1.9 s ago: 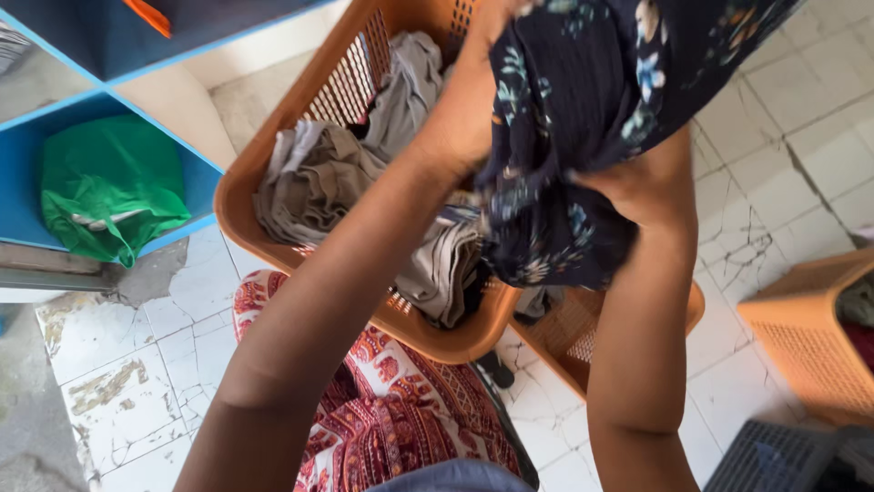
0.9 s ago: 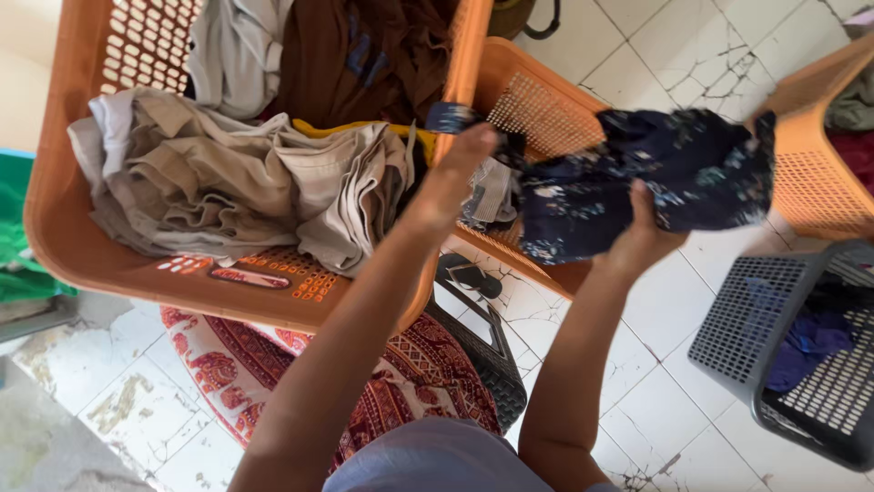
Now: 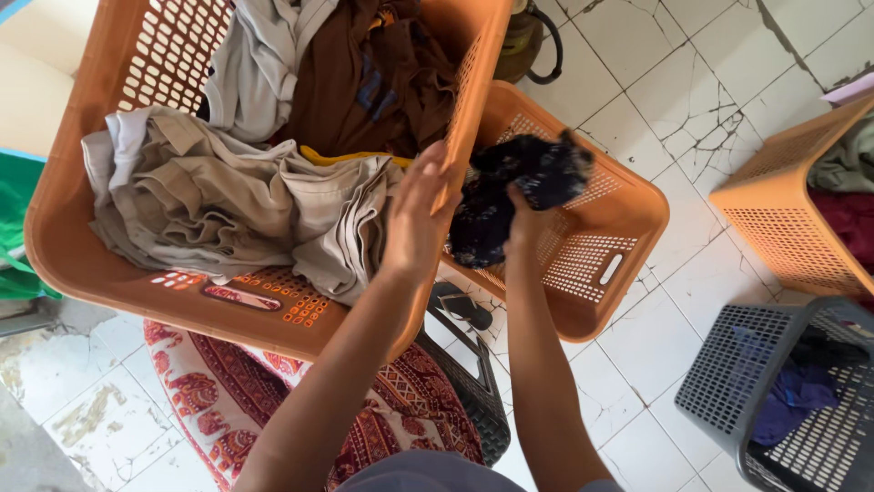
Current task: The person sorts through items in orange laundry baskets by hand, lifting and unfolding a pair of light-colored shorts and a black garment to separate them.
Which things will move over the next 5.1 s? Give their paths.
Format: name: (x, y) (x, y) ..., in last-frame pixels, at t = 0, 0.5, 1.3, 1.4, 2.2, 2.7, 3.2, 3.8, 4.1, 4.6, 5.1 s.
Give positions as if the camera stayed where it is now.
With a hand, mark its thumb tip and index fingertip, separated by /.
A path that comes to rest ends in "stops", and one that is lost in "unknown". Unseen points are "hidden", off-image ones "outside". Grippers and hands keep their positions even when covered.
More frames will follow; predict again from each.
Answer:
dark navy floral garment: (512, 184) (473, 199) hidden hidden hidden hidden hidden hidden hidden hidden hidden
light beige shorts: (335, 216) (335, 216) (351, 224) (334, 221) (265, 45) (210, 139) (262, 194) (291, 214) (300, 248) (338, 178) (267, 227)
left hand: (430, 172)/(436, 150) (397, 180)/(391, 154) (315, 251)/(295, 214) (325, 265)/(292, 208) (167, 39)/(141, 57) (312, 214)/(260, 178) (58, 147)/(22, 98) (221, 202)/(227, 161) (195, 171)/(140, 113) (249, 282)/(195, 259) (194, 273)/(160, 202)
right hand: (508, 186)/(540, 178) (500, 198)/(515, 187) (364, 227)/(368, 207) (345, 213)/(350, 205) outside (322, 168)/(355, 147) (544, 143)/(584, 157) (305, 238)/(315, 213) (361, 195)/(322, 167) (504, 156)/(476, 149) (285, 209)/(236, 119)

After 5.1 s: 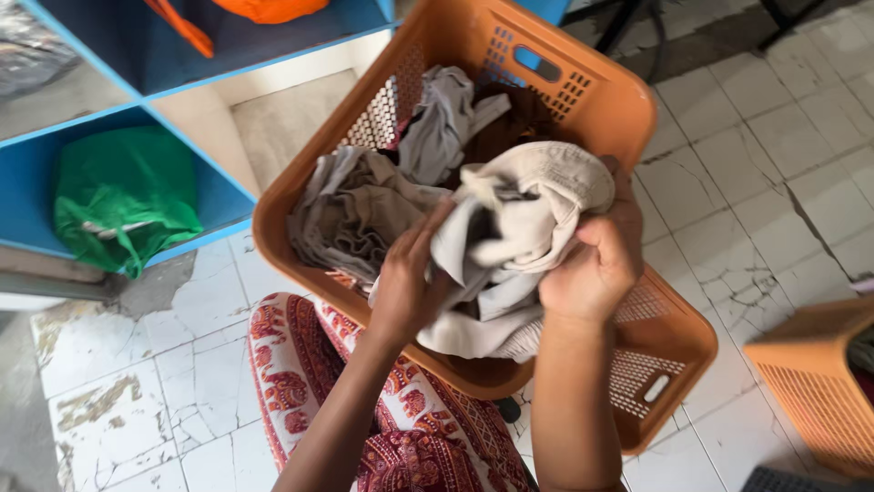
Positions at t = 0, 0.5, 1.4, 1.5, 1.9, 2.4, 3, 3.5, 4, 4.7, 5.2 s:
light beige shorts: (512, 246) (491, 243) (491, 235) (509, 206) (490, 217) (458, 244) (478, 226) (517, 227) (489, 228) (442, 230) (491, 258)
left hand: (432, 267)/(440, 214) (434, 192)/(452, 201) (465, 257)/(427, 210) (421, 248)/(412, 227) (519, 299)/(458, 199) (419, 173)/(448, 205) (417, 201)/(378, 192) (437, 281)/(447, 273) (458, 237)/(462, 228) (436, 178)/(341, 120) (436, 259)/(449, 242)
right hand: (593, 231)/(586, 178) (512, 276)/(540, 250) (547, 188)/(549, 179) (608, 159)/(613, 154) (536, 183)/(544, 156) (494, 268)/(493, 223) (594, 212)/(598, 226) (690, 198)/(685, 222) (564, 194)/(567, 199) (506, 238)/(495, 233) (559, 201)/(563, 197)

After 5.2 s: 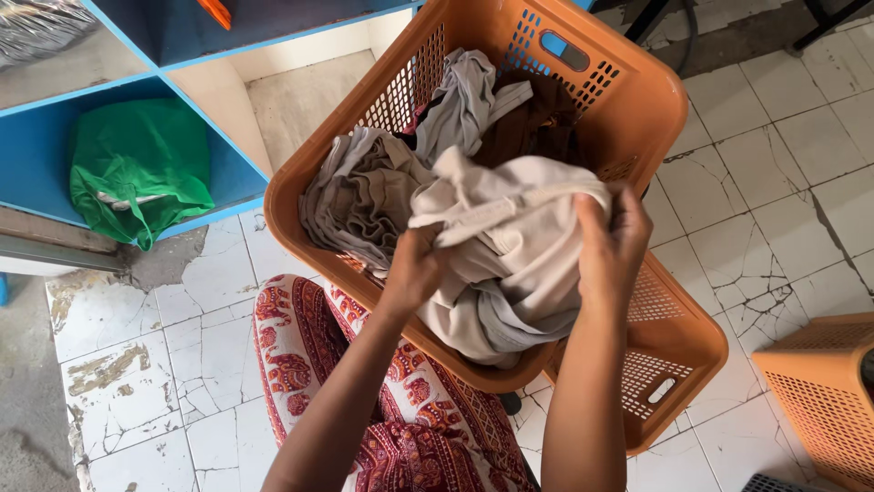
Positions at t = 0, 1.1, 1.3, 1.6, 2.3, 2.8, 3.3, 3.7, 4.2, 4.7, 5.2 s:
light beige shorts: (505, 249) (489, 245) (472, 241) (544, 231) (510, 247) (497, 244) (505, 275) (509, 269) (457, 264) (471, 258) (486, 259)
left hand: (448, 247)/(462, 230) (465, 235)/(419, 201) (500, 287)/(458, 290) (453, 307)/(450, 295) (408, 211)/(426, 199) (411, 186)/(447, 187) (459, 167)/(453, 192) (492, 229)/(486, 221) (405, 198)/(431, 195) (387, 189)/(416, 168) (440, 188)/(480, 184)
right hand: (581, 194)/(586, 189) (581, 250)/(539, 224) (551, 248)/(553, 258) (680, 267)/(657, 212) (611, 231)/(611, 234) (594, 239)/(644, 217) (589, 248)/(567, 237) (591, 231)/(581, 220) (456, 275)/(489, 263) (523, 311)/(531, 307) (533, 302)/(548, 261)

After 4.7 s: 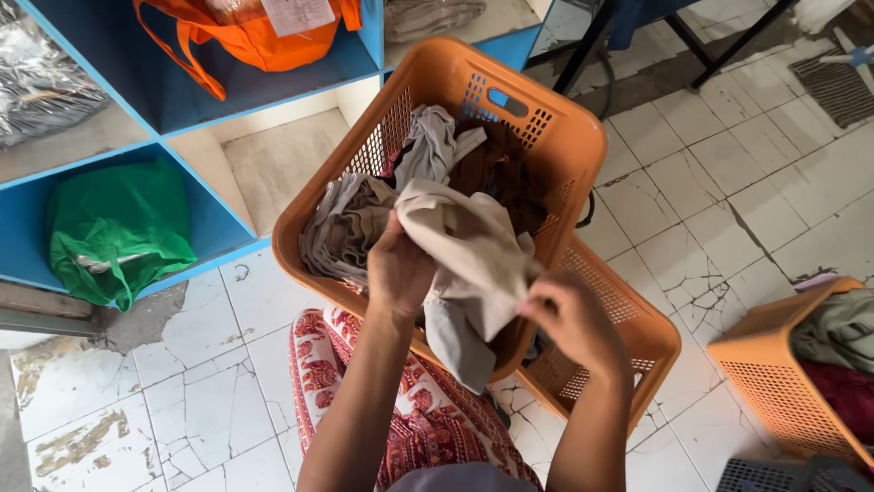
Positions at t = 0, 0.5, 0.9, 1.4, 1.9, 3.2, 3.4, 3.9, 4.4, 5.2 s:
light beige shorts: (467, 267) (479, 267) (477, 262) (506, 221) (466, 263) (511, 238) (541, 234) (474, 247) (503, 242) (498, 253)
left hand: (391, 220)/(413, 201) (437, 213)/(467, 207) (373, 211)/(377, 203) (418, 266)/(399, 231) (451, 209)/(460, 216) (434, 220)/(448, 201) (393, 247)/(388, 218) (443, 237)/(445, 201) (411, 208)/(433, 178) (473, 257)/(465, 223)
right hand: (514, 303)/(520, 299) (520, 297)/(527, 263) (566, 244)/(573, 243) (631, 192)/(631, 192) (467, 292)/(510, 222) (578, 213)/(581, 199) (658, 197)/(667, 180) (492, 279)/(513, 211) (596, 234)/(598, 212) (485, 246)/(491, 218)

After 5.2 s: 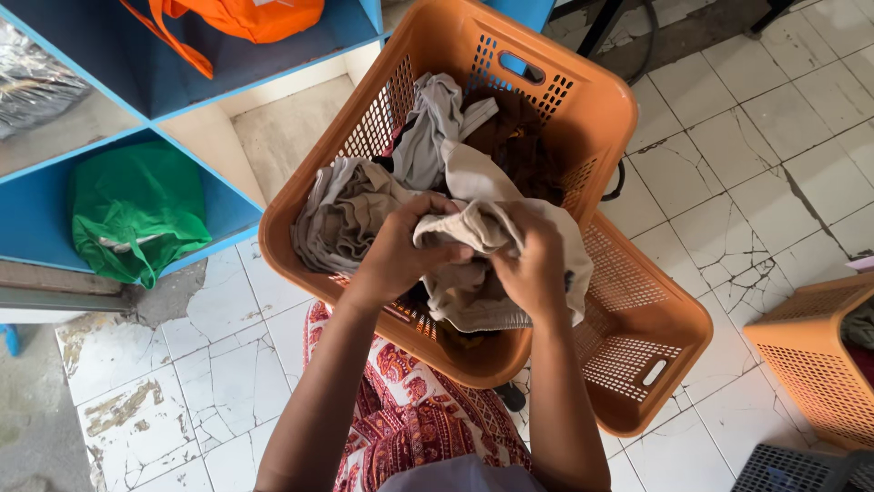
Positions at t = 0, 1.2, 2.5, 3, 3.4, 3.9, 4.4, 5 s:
light beige shorts: (492, 246) (506, 229) (514, 251) (490, 257) (452, 238) (452, 231) (482, 227) (456, 245)
left hand: (463, 251)/(456, 212) (418, 191)/(418, 141) (395, 225)/(415, 186) (435, 254)/(446, 222) (404, 236)/(421, 208) (377, 180)/(366, 156) (468, 261)/(468, 242) (374, 201)/(401, 194)
right hand: (480, 236)/(487, 206) (586, 189)/(619, 181) (650, 243)/(659, 236) (539, 255)/(584, 209) (473, 265)/(486, 232) (537, 222)/(527, 220) (565, 188)/(565, 217) (512, 254)/(506, 246)

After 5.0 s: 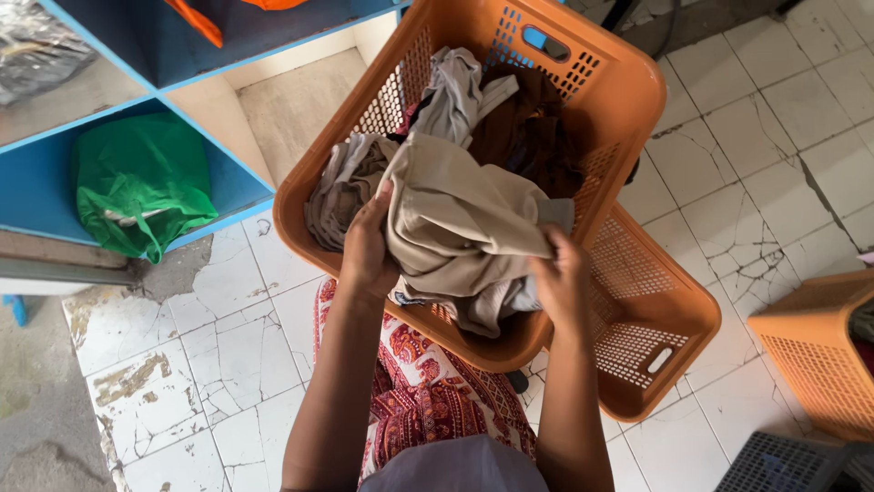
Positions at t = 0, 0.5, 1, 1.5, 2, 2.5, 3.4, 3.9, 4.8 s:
light beige shorts: (467, 232) (477, 240) (471, 250) (457, 242) (452, 245) (486, 235) (426, 131) (465, 217) (507, 225)
left hand: (384, 185)/(411, 179) (478, 282)/(448, 224) (421, 217)/(446, 215) (369, 199)/(406, 188) (381, 196)/(417, 193) (467, 270)/(466, 227) (313, 64)/(354, 55) (468, 220)/(424, 132) (513, 158)/(504, 156)
right hand: (523, 243)/(517, 235) (531, 214)/(510, 219) (529, 210)/(560, 188) (525, 245)/(534, 240) (455, 261)/(469, 248) (509, 238)/(496, 226) (490, 239)/(514, 209) (532, 244)/(531, 218) (521, 253)/(537, 241)

